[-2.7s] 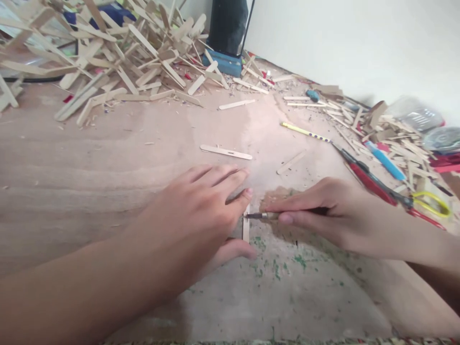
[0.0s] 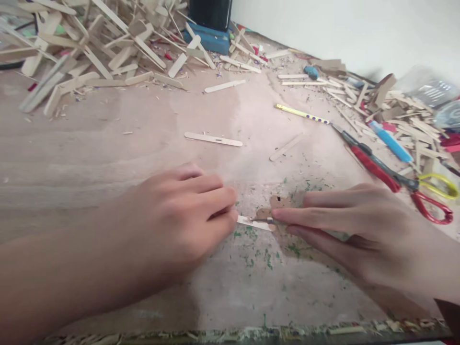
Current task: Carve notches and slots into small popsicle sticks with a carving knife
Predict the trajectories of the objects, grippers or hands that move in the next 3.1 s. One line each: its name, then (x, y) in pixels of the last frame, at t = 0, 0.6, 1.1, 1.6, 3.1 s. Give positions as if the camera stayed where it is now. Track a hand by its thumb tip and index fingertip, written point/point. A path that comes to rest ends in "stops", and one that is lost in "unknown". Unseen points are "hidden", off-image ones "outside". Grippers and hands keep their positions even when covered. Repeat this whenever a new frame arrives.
left hand: (219, 212)/(223, 230) (218, 221)/(218, 238) (221, 228)/(204, 250) (212, 233)/(189, 264) (211, 229)/(212, 241)
right hand: (293, 227)/(261, 224) (290, 227)/(260, 221) (285, 235)/(258, 228) (278, 230)/(257, 228) (278, 220)/(262, 214)

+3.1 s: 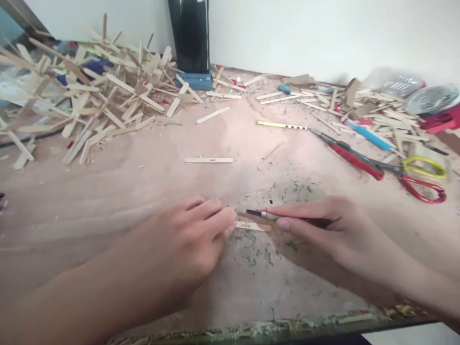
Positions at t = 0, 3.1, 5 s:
carving knife: (272, 217) (256, 201) (255, 199)
small notched popsicle stick: (249, 225) (233, 185) (243, 204)
left hand: (216, 235)/(219, 246) (212, 200)/(214, 198) (216, 216)/(221, 236)
right hand: (272, 219)/(259, 217) (256, 202)/(257, 212) (265, 197)/(253, 208)

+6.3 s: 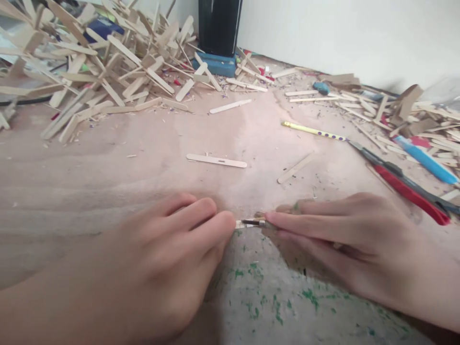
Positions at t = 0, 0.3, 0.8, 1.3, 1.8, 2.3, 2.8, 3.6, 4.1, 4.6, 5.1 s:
carving knife: (267, 223) (266, 222) (262, 223) (274, 213) (272, 218) (276, 221) (268, 222) (268, 223) (269, 229) (268, 230) (266, 239)
small notched popsicle stick: (246, 224) (246, 222) (245, 218) (244, 219) (242, 220) (240, 220) (243, 224) (245, 233) (244, 235) (244, 238) (244, 240)
left hand: (220, 246)/(220, 258) (215, 246)/(203, 273) (214, 249)/(200, 274) (205, 242)/(217, 260) (199, 231)/(213, 251) (206, 220)/(213, 232) (207, 220)/(215, 226) (213, 222)/(219, 231) (214, 224)/(217, 233) (221, 232)/(217, 250) (201, 221)/(210, 247)
right hand: (283, 230)/(270, 239) (292, 237)/(266, 224) (282, 230)/(256, 230) (277, 217)/(261, 218) (288, 220)/(261, 224) (288, 222)/(264, 220) (279, 229)/(256, 225) (288, 227)/(264, 221) (286, 231)/(262, 226) (283, 234)/(263, 228) (288, 246)/(261, 237)

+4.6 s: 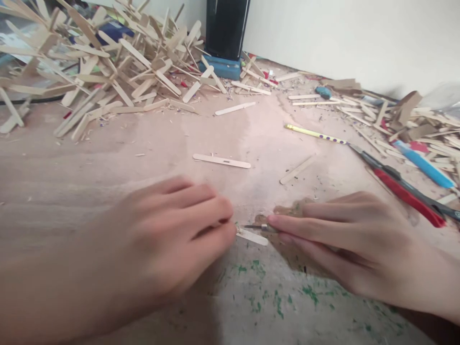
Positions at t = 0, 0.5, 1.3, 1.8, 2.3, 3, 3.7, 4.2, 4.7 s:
carving knife: (270, 228) (269, 237) (266, 239) (265, 240) (265, 241) (264, 239) (263, 239) (263, 241) (261, 236)
small notched popsicle stick: (248, 236) (248, 238) (243, 236) (240, 236) (242, 237) (242, 235) (239, 238) (242, 236) (237, 233)
left hand: (227, 229)/(222, 247) (207, 218)/(214, 244) (204, 217)/(204, 255) (202, 217)/(206, 254) (204, 217)/(206, 261) (202, 216)/(209, 250) (213, 210)/(221, 245) (214, 212)/(218, 243) (212, 214)/(221, 247)
right hand: (286, 232)/(266, 226) (290, 244)/(264, 235) (307, 251)/(268, 241) unknown

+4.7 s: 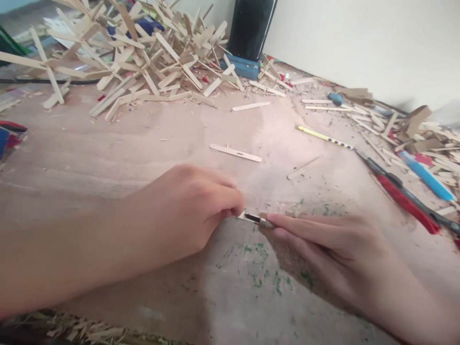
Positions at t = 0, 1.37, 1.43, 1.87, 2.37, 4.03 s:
left hand: (225, 198)/(230, 229) (212, 223)/(211, 234) (212, 223)/(212, 233) (209, 222)/(204, 237) (217, 223)/(210, 233) (223, 225)/(218, 230)
right hand: (277, 233)/(259, 233) (273, 230)/(260, 228) (272, 227)/(261, 237) (269, 220)/(271, 250) (274, 229)/(260, 234) unknown

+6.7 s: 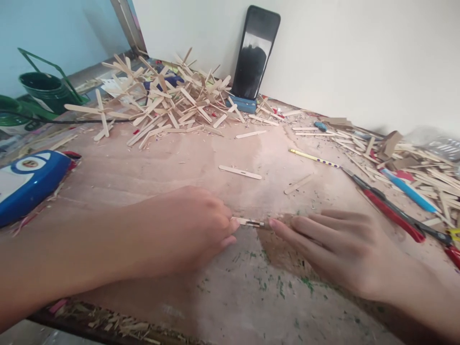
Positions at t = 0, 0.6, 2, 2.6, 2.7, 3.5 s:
right hand: (297, 238)/(273, 224) (275, 229)/(268, 245) (285, 254)/(268, 232) (284, 235)/(272, 232) (285, 234)/(271, 233) (275, 231)/(266, 240)

